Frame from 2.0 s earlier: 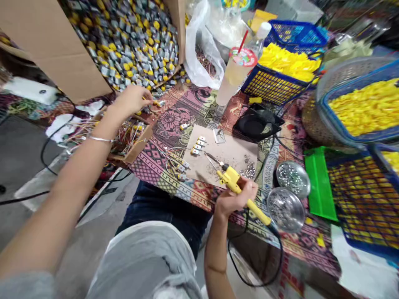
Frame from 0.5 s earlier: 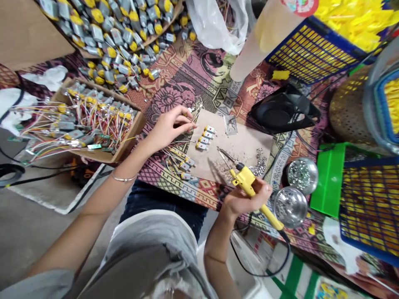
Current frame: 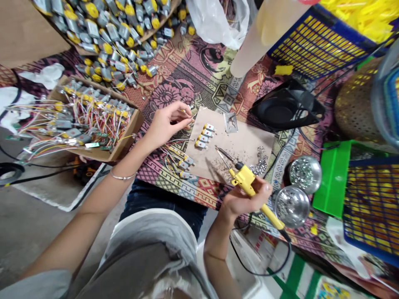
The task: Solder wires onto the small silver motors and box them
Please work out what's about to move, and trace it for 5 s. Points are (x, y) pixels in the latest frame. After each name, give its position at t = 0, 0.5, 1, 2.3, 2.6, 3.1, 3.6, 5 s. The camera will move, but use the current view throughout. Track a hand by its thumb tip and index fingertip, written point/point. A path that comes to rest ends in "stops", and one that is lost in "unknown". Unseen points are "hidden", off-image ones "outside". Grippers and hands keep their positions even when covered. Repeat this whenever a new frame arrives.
yellow soldering gun: (246, 179) (244, 179) (243, 170) (233, 164) (234, 162) (241, 167) (241, 168) (238, 174)
left hand: (192, 122)/(191, 119) (196, 138)/(197, 137) (197, 139)/(197, 137) (191, 138)/(191, 141) (191, 138)/(191, 141) (193, 139)/(191, 141) (194, 139)/(192, 140) (193, 142)/(193, 143)
right hand: (270, 186)/(256, 181) (269, 186)/(255, 181) (267, 172)/(254, 171) (251, 163)/(244, 167) (253, 160)/(246, 167) (265, 170)/(251, 170) (267, 171)/(252, 170) (261, 179)/(250, 178)

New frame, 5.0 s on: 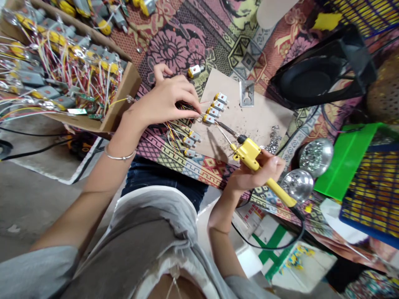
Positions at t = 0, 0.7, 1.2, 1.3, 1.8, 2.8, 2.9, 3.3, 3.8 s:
yellow soldering gun: (250, 154) (243, 152) (243, 151) (242, 151) (241, 151) (248, 153) (256, 154) stops
left hand: (202, 114)/(201, 116) (203, 119)/(202, 120) (203, 117)/(202, 121) (203, 116)/(201, 121) (203, 116)/(200, 120) (204, 116)/(202, 120) (203, 116)/(201, 121) (203, 116)/(201, 120) (205, 115)/(211, 110)
right hand: (278, 160)/(263, 159) (270, 159)/(256, 157) (269, 157)/(255, 156) (269, 158)/(255, 156) (268, 159)/(253, 155) (275, 159)/(263, 160) (282, 164)/(268, 164) (279, 163)/(266, 161) (282, 164)/(266, 159)

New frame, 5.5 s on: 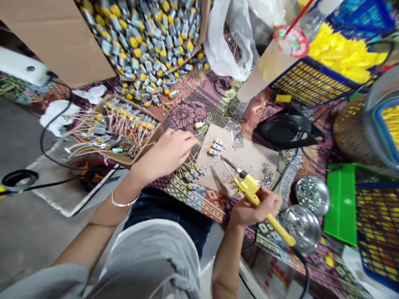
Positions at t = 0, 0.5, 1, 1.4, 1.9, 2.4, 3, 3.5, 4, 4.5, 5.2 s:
yellow soldering gun: (251, 189) (251, 188) (253, 191) (253, 189) (249, 189) (253, 190) (251, 175) (256, 177) (256, 175) (251, 174) (245, 180)
right hand: (273, 196)/(262, 194) (279, 196)/(264, 192) (279, 198)/(264, 194) (275, 195)/(264, 193) (275, 196)/(262, 192) (278, 200)/(263, 196) (282, 181)/(264, 179) (281, 179)/(262, 177) (284, 178)/(264, 175) (277, 176)/(261, 174) (267, 187)/(249, 179)

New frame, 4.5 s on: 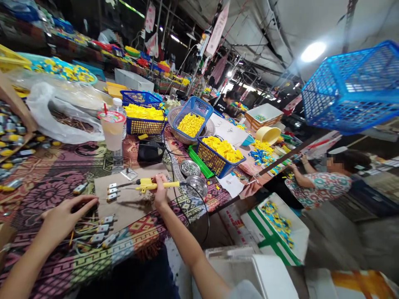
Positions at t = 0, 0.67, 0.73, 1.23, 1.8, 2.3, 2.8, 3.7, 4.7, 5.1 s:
yellow soldering gun: (147, 185) (145, 191) (146, 194) (146, 196) (147, 194) (143, 197) (145, 196) (148, 199) (143, 199) (144, 198)
right hand: (156, 174)/(154, 181) (155, 183)/(150, 189) (156, 185)/(151, 190) (155, 188)/(150, 194) (156, 185)/(151, 191) (151, 188)/(146, 194) (155, 187)/(148, 193) (157, 191)/(155, 194) (151, 194)/(148, 195) (153, 192)/(151, 194)

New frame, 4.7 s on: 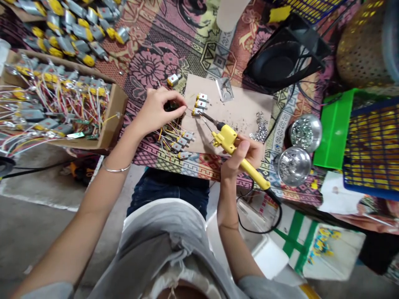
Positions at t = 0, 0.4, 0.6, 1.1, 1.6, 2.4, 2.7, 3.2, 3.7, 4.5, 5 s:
left hand: (186, 109)/(187, 109) (191, 109)/(189, 109) (191, 112)/(189, 106) (191, 110)/(189, 110) (192, 110)/(187, 113) (193, 109)/(188, 113) (191, 111)/(188, 113) (190, 112)/(188, 113) (191, 111)/(189, 113) stops
right hand: (245, 144)/(235, 138) (251, 144)/(240, 139) (254, 144)/(242, 139) (253, 144)/(242, 140) (248, 143)/(239, 139) (241, 142)/(237, 140) (241, 143)/(237, 141) (243, 141)/(236, 141) (243, 142)/(236, 143) (243, 142)/(236, 141) (250, 144)/(241, 143)

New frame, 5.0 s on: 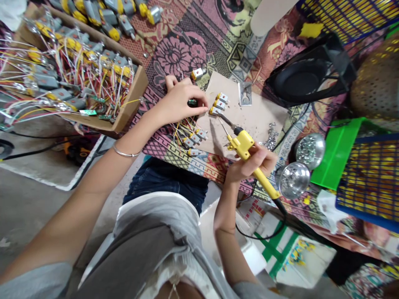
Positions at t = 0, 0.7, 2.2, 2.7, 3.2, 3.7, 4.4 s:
yellow soldering gun: (244, 145) (250, 146) (253, 132) (255, 136) (253, 135) (250, 135) (245, 135)
left hand: (212, 110)/(205, 109) (216, 108)/(205, 110) (205, 106)/(204, 108) (207, 105)/(206, 107) (208, 106)/(206, 108) (209, 106)/(207, 107) (212, 104)/(206, 106)
right hand: (265, 152)/(254, 149) (271, 154)/(259, 151) (280, 131)/(263, 134) (278, 134)/(267, 147) (277, 135)/(262, 143) (273, 136)/(261, 140) (267, 138)/(256, 137)

